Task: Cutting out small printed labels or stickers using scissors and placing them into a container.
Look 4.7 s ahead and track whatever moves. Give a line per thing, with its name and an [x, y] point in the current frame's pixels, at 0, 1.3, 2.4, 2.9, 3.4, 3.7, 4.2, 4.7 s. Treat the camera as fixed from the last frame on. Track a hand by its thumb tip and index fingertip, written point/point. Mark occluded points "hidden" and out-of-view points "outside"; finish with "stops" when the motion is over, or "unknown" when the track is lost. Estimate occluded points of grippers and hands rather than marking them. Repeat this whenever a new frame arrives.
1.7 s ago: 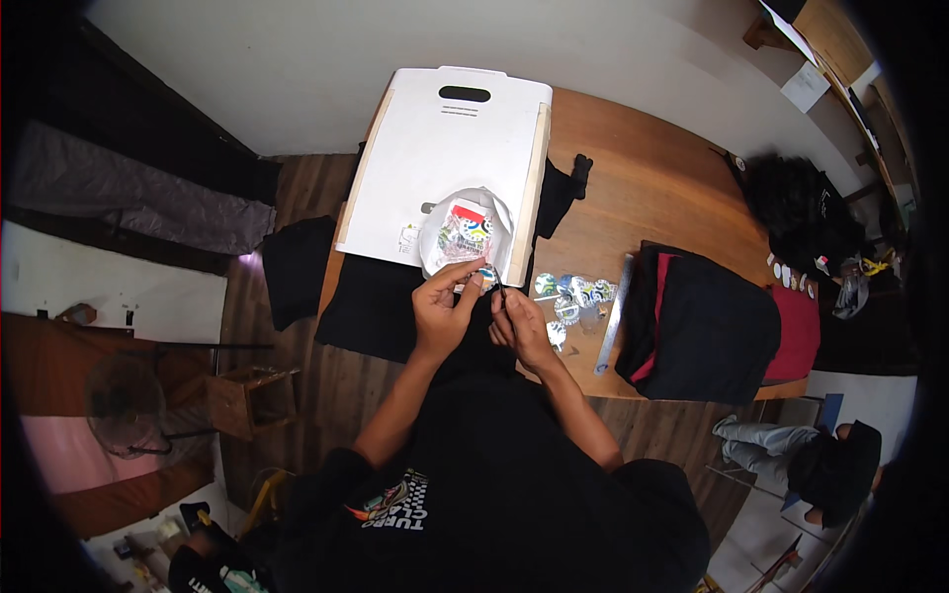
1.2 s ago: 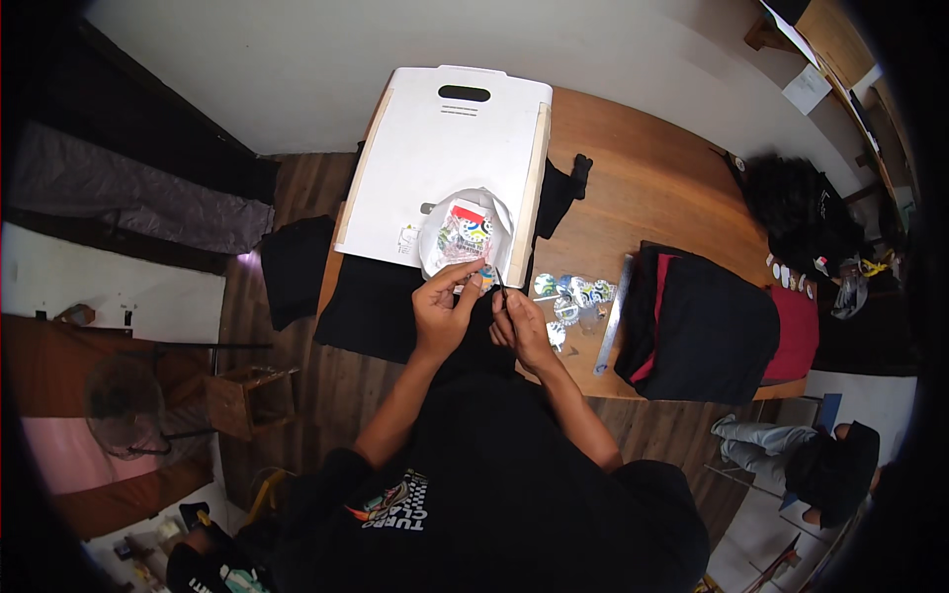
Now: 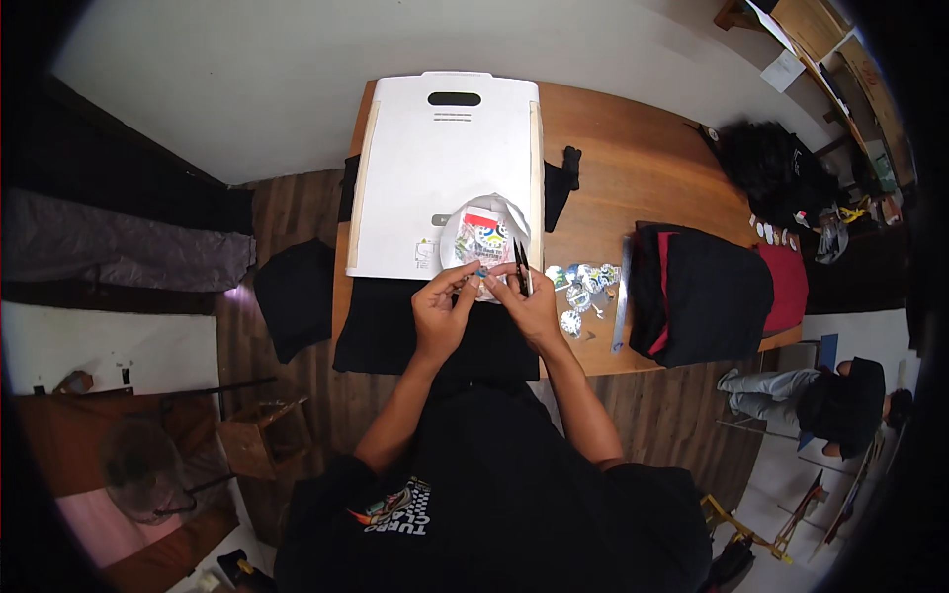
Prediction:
small black scissors: [522, 270] [524, 259] [492, 283] [492, 283] [491, 282] [492, 281] [509, 275] [519, 270]
left hand: [469, 280]/[471, 261] [465, 266]/[468, 246] stops
right hand: [484, 276]/[485, 274] [499, 254]/[491, 260] [497, 286]/[478, 301] unknown

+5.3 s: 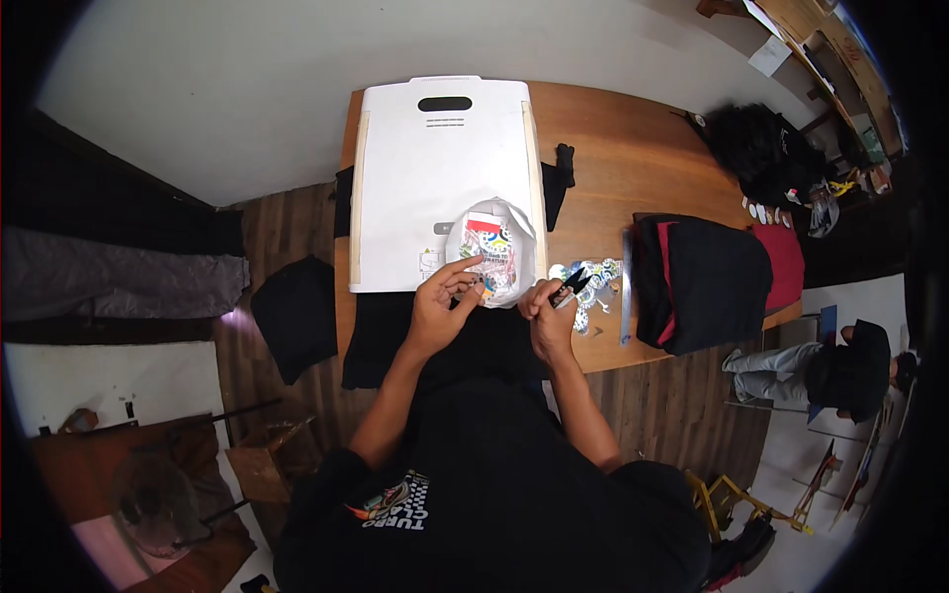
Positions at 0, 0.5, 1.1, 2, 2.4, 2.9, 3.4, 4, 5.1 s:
small black scissors: [566, 289] [547, 300] [561, 334] [579, 293] [593, 330] [611, 317] [615, 350] [576, 302] [581, 299]
small blue sticker: [483, 285] [496, 303] [515, 340] [569, 293] hidden hidden hidden hidden hidden
left hand: [476, 285]/[475, 254] [480, 305]/[484, 277] [504, 339]/[514, 317] [459, 313]/[465, 299] [460, 307]/[461, 291] [465, 327]/[464, 307] [475, 335]/[484, 327] [450, 330]/[467, 331] [446, 327]/[450, 331]
right hand: [526, 283]/[534, 295] [508, 309]/[505, 298] [526, 337]/[518, 329] [565, 281]/[559, 285] [573, 315]/[574, 328] [588, 305]/[599, 311] [599, 331]/[604, 337] [554, 304]/[583, 289] [560, 302]/[584, 291]

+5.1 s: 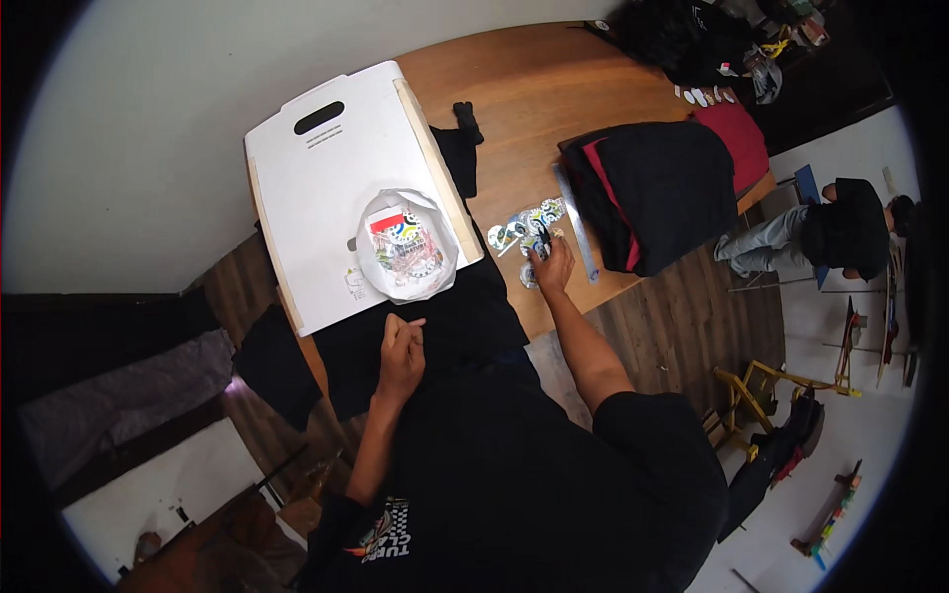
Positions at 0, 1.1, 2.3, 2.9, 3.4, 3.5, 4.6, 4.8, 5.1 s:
small black scissors: [544, 242] [530, 241] [525, 256] [537, 208] [530, 233] [531, 233] [555, 217] [554, 212] [534, 223]
clear label with purple lettering: hidden hidden hidden hidden hidden hidden [549, 228] [537, 222] [494, 232]
left hand: [410, 327]/[414, 330] [437, 349]/[444, 337] [493, 337]/[499, 324] [499, 331]/[503, 318] [496, 329]/[500, 316] [496, 329]/[500, 316] [501, 323]/[504, 311] [498, 297]/[494, 283] [485, 240]/[467, 215]
right hand: [524, 252]/[544, 232] [529, 243]/[528, 223] [528, 258]/[519, 244] [528, 218]/[527, 196] [526, 235]/[522, 219] [527, 236]/[523, 220] [541, 226]/[546, 212] [527, 225]/[531, 209] [495, 245]/[511, 229]

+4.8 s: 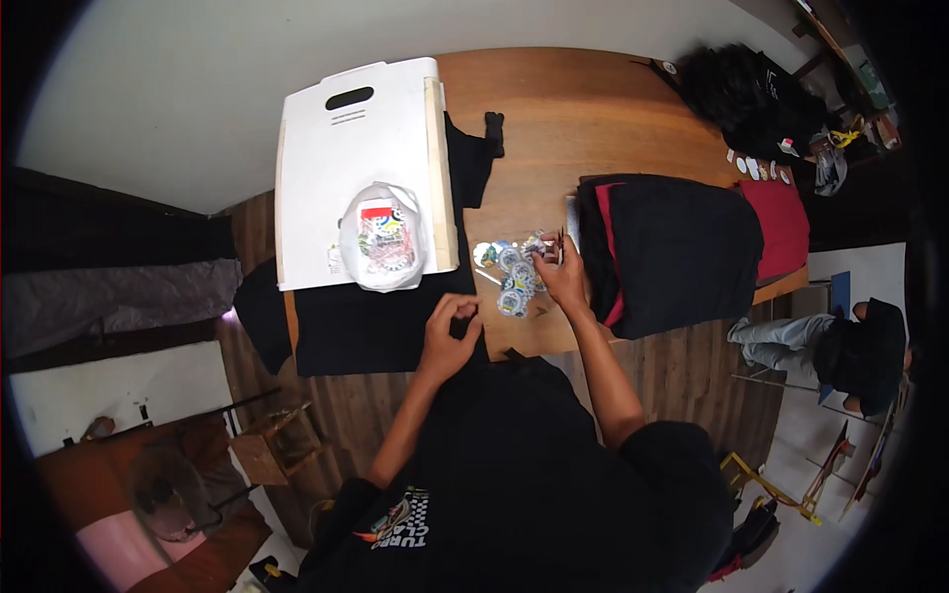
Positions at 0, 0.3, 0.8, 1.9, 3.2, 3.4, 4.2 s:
small black scissors: [560, 248] [520, 253] [481, 261] [433, 267] [437, 270] [436, 271] hidden
clear label with purple lettering: [540, 252] [476, 250] [418, 244] [399, 239] stops
left hand: [470, 313]/[470, 298] [465, 255]/[455, 226] [410, 245]/[405, 218] [396, 246]/[386, 214] stops
right hand: [529, 252]/[538, 238] [475, 262]/[495, 252] [475, 259]/[460, 261] [439, 265]/[420, 284] stops

